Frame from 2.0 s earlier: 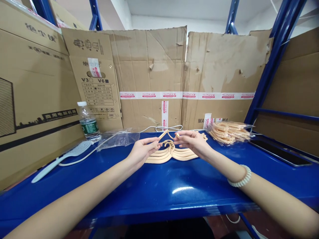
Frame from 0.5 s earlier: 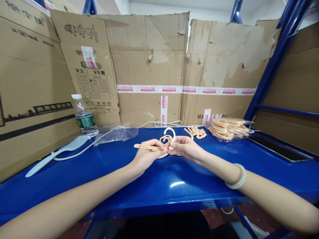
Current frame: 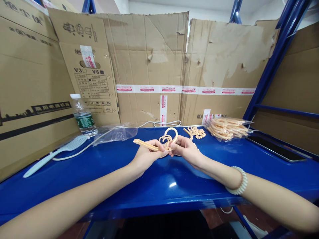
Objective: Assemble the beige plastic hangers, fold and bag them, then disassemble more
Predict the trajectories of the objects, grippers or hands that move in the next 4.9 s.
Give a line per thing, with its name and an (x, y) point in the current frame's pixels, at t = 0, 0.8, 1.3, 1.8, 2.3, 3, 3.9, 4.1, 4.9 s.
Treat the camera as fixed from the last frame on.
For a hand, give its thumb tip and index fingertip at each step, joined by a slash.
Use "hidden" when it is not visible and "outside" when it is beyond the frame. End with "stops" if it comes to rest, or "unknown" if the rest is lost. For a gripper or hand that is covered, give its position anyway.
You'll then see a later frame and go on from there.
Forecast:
beige plastic hanger arm: (149, 145) (152, 140) (153, 142) (150, 141) (149, 139) (150, 140) (151, 139) (153, 138) (150, 136)
beige plastic hanger hook: (172, 133) (171, 134) (168, 134) (165, 131) (164, 130) (164, 131) (165, 136) (173, 131) (172, 128)
beige plastic hanger arm: (188, 133) (188, 133) (188, 132) (188, 132) (178, 134) (175, 125) (177, 133) (182, 132) (182, 131)
left hand: (170, 151)/(164, 152) (169, 149)/(163, 145) (171, 152)/(164, 147) (167, 147)/(162, 143) (167, 146)/(160, 142) (168, 148)/(162, 143) (170, 150)/(162, 144) (169, 148)/(161, 142) (169, 146)/(160, 140)
right hand: (168, 145)/(172, 146) (167, 146)/(169, 147) (174, 134)/(173, 139) (189, 138)/(190, 137) (184, 124)/(181, 125) (175, 136)/(175, 132) (171, 148)/(169, 145) stops

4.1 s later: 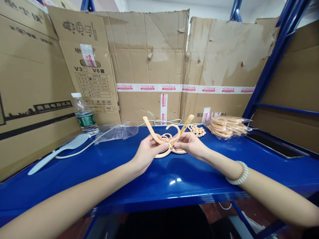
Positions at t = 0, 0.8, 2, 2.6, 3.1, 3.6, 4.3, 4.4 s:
beige plastic hanger arm: (154, 135) (152, 134) (148, 134) (153, 145) (155, 146) hidden hidden hidden
beige plastic hanger hook: (173, 129) (173, 126) (165, 125) (169, 130) (168, 137) hidden hidden hidden
beige plastic hanger arm: (183, 129) (183, 128) (185, 133) (183, 143) (183, 143) hidden hidden hidden
stack of beige plastic hangers: (170, 151) (170, 151) (170, 151) (170, 151) (170, 152) (168, 146) (166, 134) (166, 134)
left hand: (170, 146)/(162, 140) (170, 144)/(161, 138) (166, 139)/(160, 139) (148, 145)/(144, 142) (144, 158)/(143, 159) (166, 166)/(166, 148) (166, 146)/(164, 135) (166, 146)/(164, 135)
right hand: (172, 147)/(170, 143) (173, 145)/(170, 141) (171, 141)/(176, 140) (195, 145)/(196, 142) (198, 158)/(199, 154) (171, 156)/(175, 143) (168, 140)/(171, 132) (168, 140)/(171, 132)

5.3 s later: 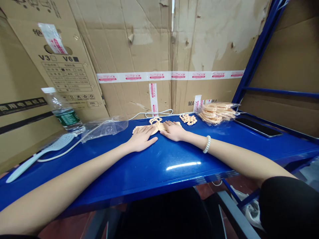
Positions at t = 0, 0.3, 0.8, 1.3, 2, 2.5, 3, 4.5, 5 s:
left hand: (157, 138)/(156, 127) (157, 138)/(156, 127) (157, 138)/(156, 127) (157, 138)/(156, 127) (157, 138)/(156, 128) (157, 138)/(157, 128) (157, 138)/(156, 128) (152, 134)/(153, 129) (152, 134)/(152, 129)
right hand: (159, 131)/(163, 124) (160, 131)/(163, 124) (159, 131)/(163, 125) (159, 131)/(163, 125) (160, 132)/(162, 125) (160, 132)/(162, 125) (159, 132)/(162, 126) (162, 133)/(164, 123) (171, 117)/(170, 112)

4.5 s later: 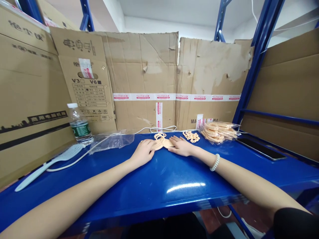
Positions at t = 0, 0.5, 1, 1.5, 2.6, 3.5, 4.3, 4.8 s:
beige hanger end clip: hidden hidden hidden hidden hidden hidden (194, 122) (180, 128)
left hand: (158, 149)/(158, 144) (158, 149)/(157, 144) (158, 150)/(156, 146) (158, 150)/(156, 146) (156, 149)/(155, 144) (156, 150)/(155, 145) (155, 146)/(157, 144) (148, 148)/(152, 147)
right hand: (167, 148)/(168, 139) (175, 134)/(174, 129) (188, 132)/(188, 131) (193, 134)/(192, 132) (192, 136)/(192, 135) (188, 138)/(188, 137) (191, 118)/(190, 118) (181, 138)/(184, 135)

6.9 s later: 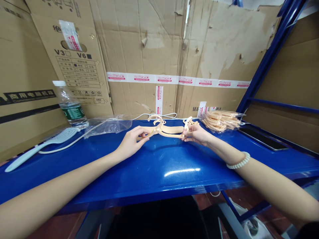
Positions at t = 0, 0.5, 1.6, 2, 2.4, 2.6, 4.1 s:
beige plastic hanger: (159, 130) (156, 126) (163, 143) (161, 143) stops
beige hanger end clip: (188, 126) (191, 121) (202, 142) (199, 142) stops
left hand: (148, 137)/(151, 136) (149, 135)/(152, 132) (149, 147)/(151, 148) (146, 145)/(148, 146) (145, 133)/(148, 134) (146, 138)/(150, 139) (135, 127)/(138, 131)

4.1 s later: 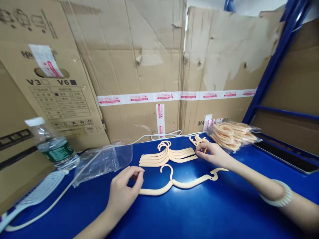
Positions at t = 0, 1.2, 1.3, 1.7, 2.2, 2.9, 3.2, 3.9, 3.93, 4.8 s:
left hand: (140, 171)/(144, 174) (164, 172)/(159, 157) (164, 170)/(158, 155) (159, 175)/(157, 155) (157, 171)/(158, 159) (165, 197)/(167, 190) (163, 190)/(165, 190) (162, 187)/(162, 186) (161, 185)/(162, 184) (149, 165)/(149, 167)
right hand: (195, 150)/(197, 154) (185, 173)/(179, 152) (183, 170)/(177, 150) (211, 170)/(199, 152) (216, 155)/(208, 153) (199, 147)/(193, 147) (199, 146)/(193, 146) (205, 140)/(201, 139) (205, 140)/(201, 139) (208, 146)/(206, 142)

